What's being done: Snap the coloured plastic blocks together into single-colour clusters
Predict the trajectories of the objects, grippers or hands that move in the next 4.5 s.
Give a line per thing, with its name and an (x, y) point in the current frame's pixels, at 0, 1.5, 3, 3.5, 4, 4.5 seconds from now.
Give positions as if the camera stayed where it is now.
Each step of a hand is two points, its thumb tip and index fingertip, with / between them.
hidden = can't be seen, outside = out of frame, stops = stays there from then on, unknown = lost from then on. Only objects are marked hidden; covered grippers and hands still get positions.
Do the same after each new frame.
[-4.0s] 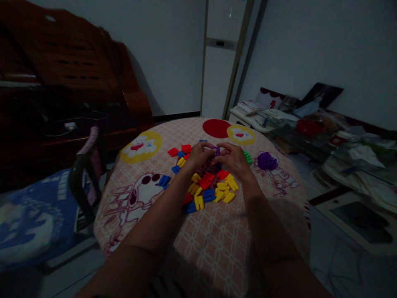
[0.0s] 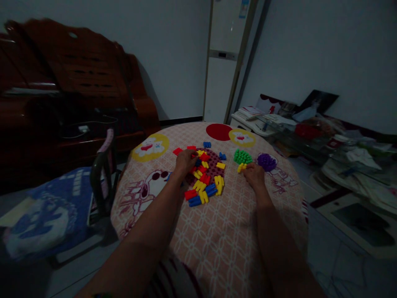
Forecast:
yellow plastic block: hidden hidden hidden (231, 169) (252, 175) (249, 175)
left hand: (195, 158)/(197, 155) (219, 162)/(218, 165) (223, 189)/(223, 188) (229, 172)/(228, 167) (227, 170)/(228, 167) (224, 166)/(225, 164)
right hand: (242, 170)/(243, 169) (240, 164)/(238, 163) (252, 166)/(251, 167) (234, 171)/(235, 171) (257, 177)/(255, 174) (253, 179)/(252, 174)

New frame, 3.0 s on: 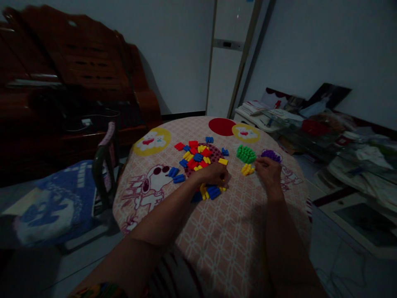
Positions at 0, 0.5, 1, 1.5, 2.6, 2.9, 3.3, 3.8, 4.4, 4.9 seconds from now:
yellow plastic block: hidden (234, 166) (255, 172) (252, 172) hidden hidden hidden hidden hidden hidden
yellow plastic block: hidden hidden hidden hidden (211, 174) (223, 168) (254, 157) (253, 167) hidden hidden
yellow plastic block: hidden hidden hidden hidden hidden hidden hidden hidden (190, 157) (194, 150)
left hand: (225, 185)/(225, 184) (231, 168)/(230, 163) (230, 166)/(231, 163) (226, 162)/(227, 160) (214, 172)/(219, 165) (226, 162)/(225, 163) (219, 155)/(216, 156) (213, 150)/(209, 152) (189, 153)/(189, 151) (193, 149)/(194, 146)
right hand: (255, 163)/(254, 163) (237, 167)/(238, 168) (260, 174)/(258, 171) (256, 175)/(255, 171) (254, 162)/(253, 161) (229, 172)/(225, 164) (255, 161)/(254, 162) (256, 167)/(256, 174) (260, 163)/(261, 173) (263, 159)/(260, 165)

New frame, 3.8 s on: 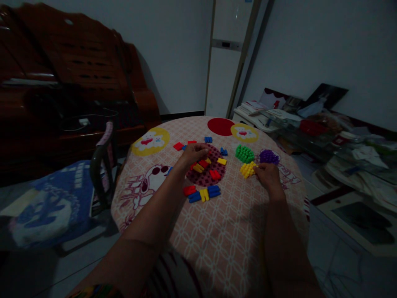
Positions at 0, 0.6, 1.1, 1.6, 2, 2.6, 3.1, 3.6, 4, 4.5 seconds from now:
yellow plastic block: hidden (189, 157) (193, 150) (233, 168) (249, 161) (254, 179) (255, 176) (254, 175) (255, 176) hidden
left hand: (212, 150)/(208, 152) (188, 153)/(188, 151) (192, 149)/(193, 146) (232, 164)/(230, 164) (235, 162)/(233, 158) (227, 158)/(226, 156) (221, 153)/(220, 153) (210, 148)/(211, 147) (197, 148)/(201, 140) (200, 156)/(204, 150)
right hand: (254, 167)/(255, 173) (258, 163)/(260, 173) (261, 159)/(259, 164) (229, 174)/(228, 161) (244, 166)/(246, 161) (254, 177)/(257, 179) (257, 180)/(258, 178) (255, 180)/(256, 180) (260, 177)/(258, 174) (263, 170)/(262, 168)

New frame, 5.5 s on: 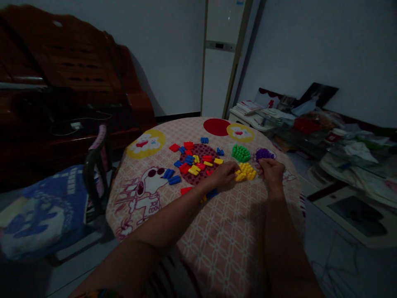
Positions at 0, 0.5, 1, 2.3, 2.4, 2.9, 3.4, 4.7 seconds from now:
yellow plastic block: (196, 159) (196, 159) (196, 159) (210, 155) (224, 158) (238, 180) (241, 177) hidden
left hand: (233, 175)/(238, 173) (234, 176)/(237, 169) (237, 176)/(239, 168) (208, 153)/(208, 152) (219, 157)/(222, 155) (231, 182)/(234, 180) (235, 180)/(234, 181) (242, 184)/(238, 173)
right hand: (260, 160)/(259, 161) (257, 165)/(257, 168) (255, 166)/(254, 170) (256, 166)/(256, 171) (256, 166)/(256, 171) (256, 166)/(255, 170) (256, 167)/(255, 170) (253, 165)/(252, 171)

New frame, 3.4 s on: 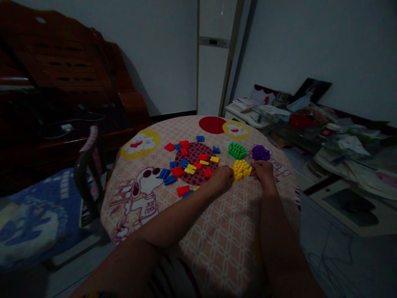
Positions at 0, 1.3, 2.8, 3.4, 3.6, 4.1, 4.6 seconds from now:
left hand: (231, 178)/(231, 179) (238, 181)/(234, 170) (244, 182)/(245, 174) (247, 182)/(243, 171) (232, 168)/(232, 161) (201, 142)/(204, 136) (191, 172)/(193, 165)
right hand: (252, 163)/(251, 167) (249, 162)/(248, 168) (254, 161)/(252, 164) (253, 161)/(253, 164) (257, 162)/(256, 166) (241, 179)/(245, 178) (248, 173)/(249, 176)

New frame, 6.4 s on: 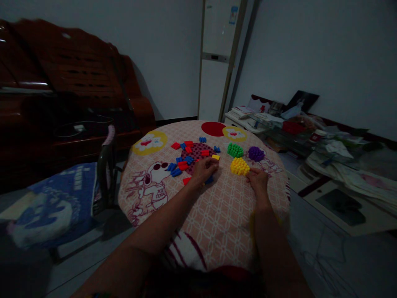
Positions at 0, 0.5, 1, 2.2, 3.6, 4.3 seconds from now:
yellow plastic block: (216, 157) (218, 157) hidden (250, 157) hidden hidden
yellow plastic block: (201, 182) (201, 182) (201, 182) (201, 182) (201, 182) (223, 159)
left hand: (216, 166)/(218, 163) (214, 155)/(218, 154) (221, 155)/(221, 154) (246, 156)/(252, 157) (204, 172)/(207, 172) (220, 157)/(221, 157)

